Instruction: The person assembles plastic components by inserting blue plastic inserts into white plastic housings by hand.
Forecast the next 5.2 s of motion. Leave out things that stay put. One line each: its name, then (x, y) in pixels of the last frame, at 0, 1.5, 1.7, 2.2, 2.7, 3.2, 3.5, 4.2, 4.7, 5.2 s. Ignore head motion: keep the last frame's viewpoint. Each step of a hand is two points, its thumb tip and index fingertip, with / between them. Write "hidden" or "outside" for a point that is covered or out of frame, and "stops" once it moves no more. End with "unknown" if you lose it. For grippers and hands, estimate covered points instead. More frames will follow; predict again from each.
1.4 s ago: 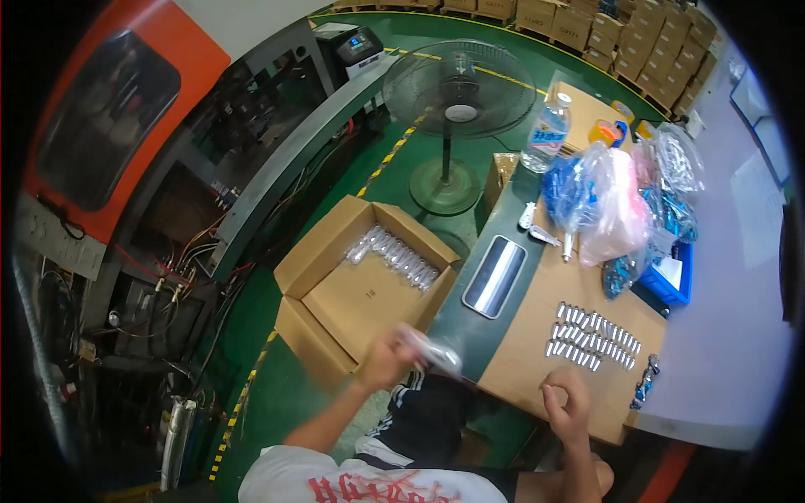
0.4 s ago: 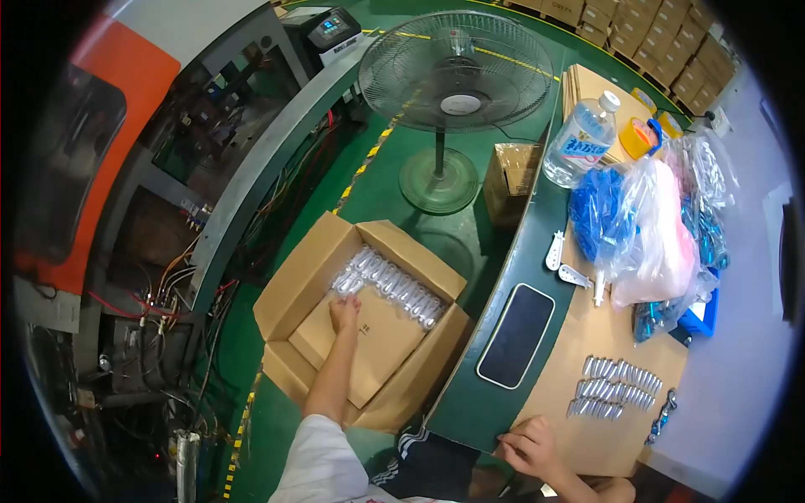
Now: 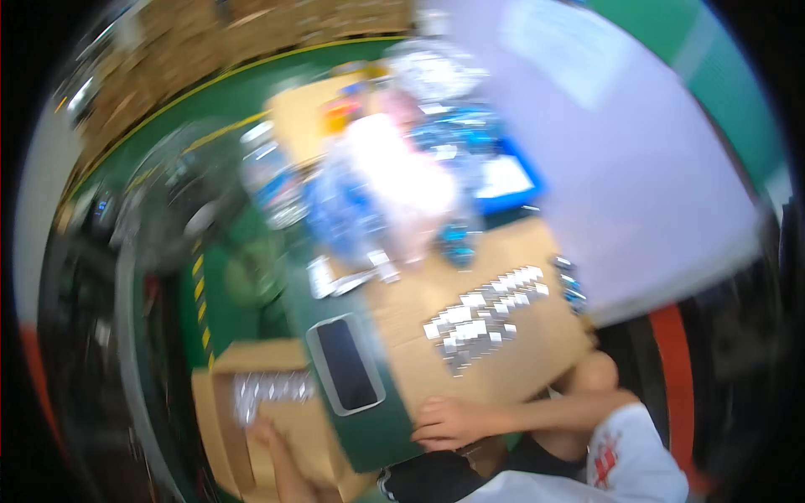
small silver metal shell: hidden hidden hidden (578, 307) (598, 336) (604, 327) (598, 327) (581, 324) (586, 320) (611, 311)
blue protective film piece: hidden hidden hidden hidden hidden hidden hidden (581, 320) (585, 318) (595, 310)
left hand: (264, 403)/(269, 405) (600, 339)/(591, 342) (581, 306)/(577, 309) (576, 300)/(573, 295) (593, 336)/(594, 330) (594, 333)/(599, 323) (587, 334)/(598, 320) (570, 319)/(568, 317) (581, 314)/(580, 318) (586, 304)/(586, 315)
right hand: (425, 442)/(421, 436) (544, 303)/(542, 297) (552, 296)/(553, 283) (587, 311)/(584, 302) (605, 335)/(608, 318) (609, 331)/(615, 315) (602, 329)/(607, 317) (591, 335)/(603, 312) (586, 328)/(594, 304) (603, 324)/(609, 300)

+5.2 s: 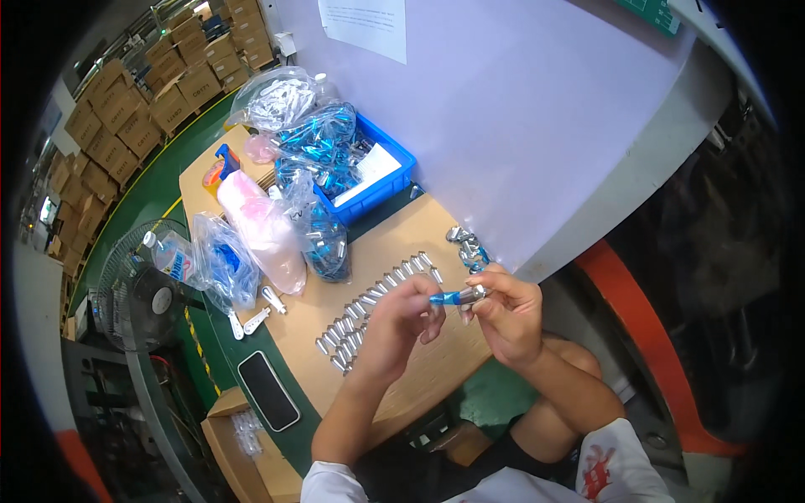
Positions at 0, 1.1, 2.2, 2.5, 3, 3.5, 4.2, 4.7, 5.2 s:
blue protective film piece: (444, 299) (390, 295) (398, 295) (395, 296) (400, 299) (400, 300) (404, 295) hidden hidden
left hand: (421, 297)/(432, 307) (374, 288)/(396, 285) (382, 285)/(403, 294) (380, 287)/(401, 293) (384, 290)/(404, 287) (385, 290)/(406, 288) (391, 294)/(403, 272) (392, 295)/(401, 265) (428, 293)/(427, 260)
right hand: (467, 312)/(464, 282) (413, 320)/(418, 312) (410, 312)/(413, 309) (412, 322)/(414, 316) (416, 326)/(415, 322) (416, 325)/(418, 320) (464, 260)/(463, 259) (476, 254)/(471, 249) (457, 273)/(448, 264)

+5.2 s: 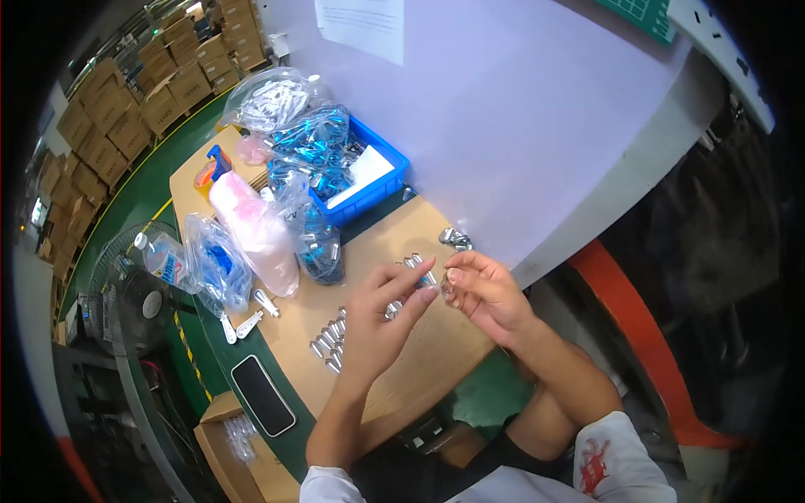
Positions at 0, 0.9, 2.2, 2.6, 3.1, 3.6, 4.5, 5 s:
small silver metal shell: (448, 288) (455, 300) (437, 314) (469, 311) (459, 315) (441, 279) hidden hidden
blue protective film piece: hidden hidden (434, 314) (448, 318) (431, 310) (406, 272) (411, 278) hidden
left hand: (428, 293)/(426, 260) (435, 316)/(443, 288) (429, 317)/(430, 311) (434, 323)/(439, 318) (443, 317)/(441, 312) (390, 281)/(399, 267) (392, 287)/(406, 271) (389, 289)/(407, 269)
right hand: (455, 273)/(446, 264) (469, 284)/(463, 280) (437, 331)/(428, 300) (452, 336)/(452, 303) (455, 336)/(453, 304) (441, 287)/(438, 271) (413, 315)/(416, 307) (425, 294)/(427, 287)

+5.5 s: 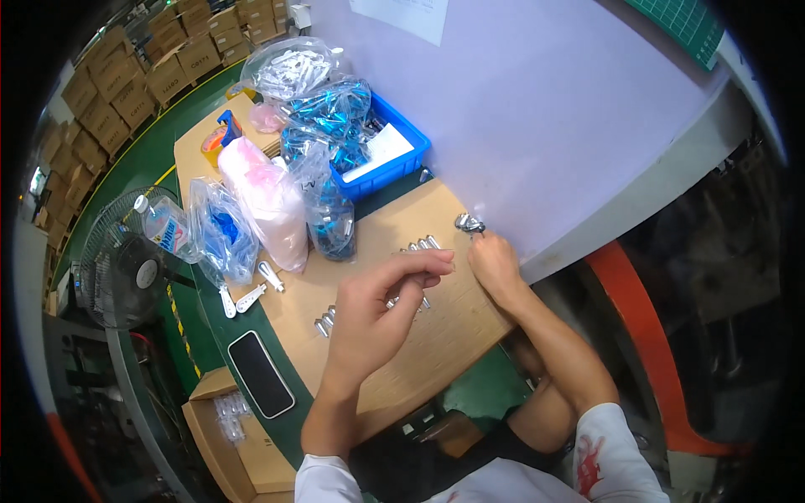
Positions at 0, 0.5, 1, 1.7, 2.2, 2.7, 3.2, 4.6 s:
small silver metal shell: hidden (455, 244) (468, 280) (465, 281) (464, 288) (460, 296) (497, 283) hidden
blue protective film piece: hidden (453, 242) hidden hidden (459, 287) (455, 295) (468, 294) (435, 281)
left hand: (419, 277)/(443, 260) (412, 263)/(424, 284) (463, 286)/(466, 299) (453, 291)/(463, 295) (452, 294)/(456, 302) (447, 303)/(450, 311) (450, 299)/(450, 312) (448, 290)/(455, 264)
right hand: (478, 247)/(480, 245) (461, 253)/(462, 245) (475, 289)/(479, 278) (481, 290)/(481, 278) (475, 297)/(478, 282) (469, 309)/(464, 277) (493, 294)/(487, 269) (432, 296)/(433, 290)

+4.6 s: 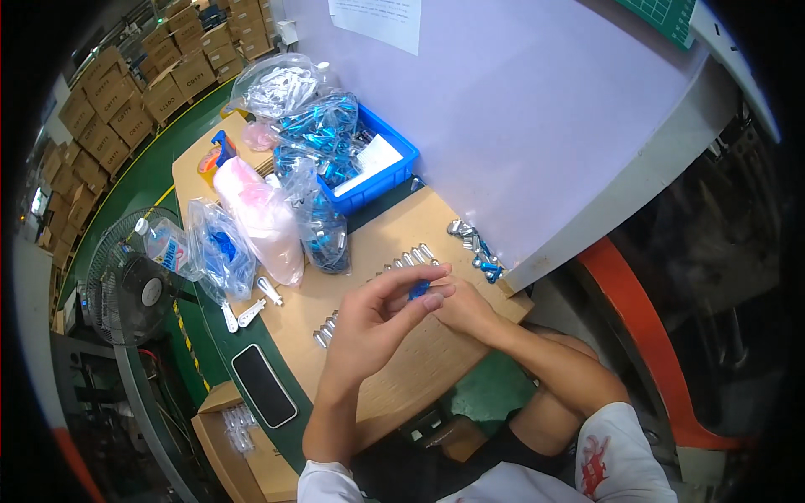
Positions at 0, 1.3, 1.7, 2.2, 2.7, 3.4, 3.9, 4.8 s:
orange sliding machine door with window: (697, 278) (697, 278) (697, 278) (697, 278) (697, 278) (697, 278) (697, 278) (765, 236)
left hand: (432, 299)/(437, 273) (429, 297)/(439, 284) (387, 271)/(386, 252) (228, 246)/(222, 246) (232, 293)/(224, 301) (390, 423)/(385, 404) (399, 453)/(398, 441) (528, 369)/(530, 368)
right hand: (427, 303)/(428, 297) (431, 299)/(427, 291) (457, 270)/(460, 269) (466, 259)/(468, 259) (469, 259)/(471, 258) unknown

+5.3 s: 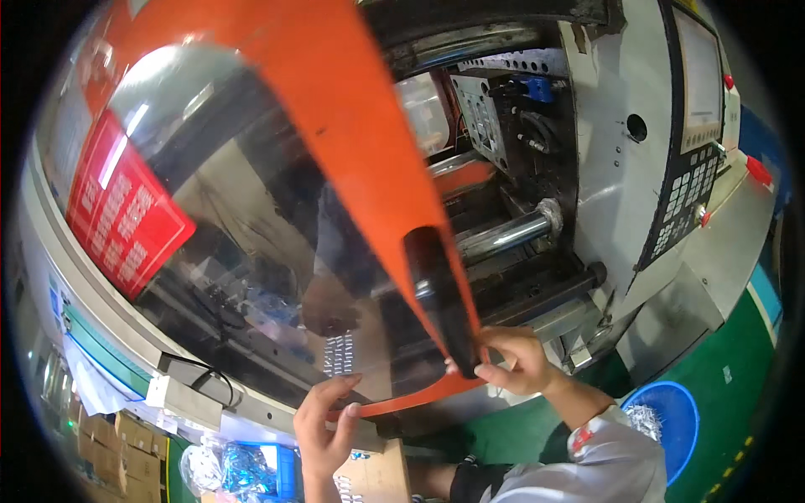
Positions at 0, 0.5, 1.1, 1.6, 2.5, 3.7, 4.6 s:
orange sliding machine door with window: (270, 226) (171, 265) (148, 311) (162, 297) (316, 349) stops
white plastic housing: hidden hidden hidden hidden (377, 435) outside outside
white plastic sprue with molded part: hidden hidden hidden (406, 147) (418, 451) outside outside
left hand: (356, 404)/(351, 384) (316, 372)/(286, 334) (266, 377)/(257, 376) (273, 375)/(263, 373) (433, 462)/(415, 457) outside outside
right hand: (477, 365)/(465, 353) (432, 183)/(431, 175) (393, 156)/(399, 142) (408, 144)/(407, 143) (422, 466)/(410, 450) outside outside

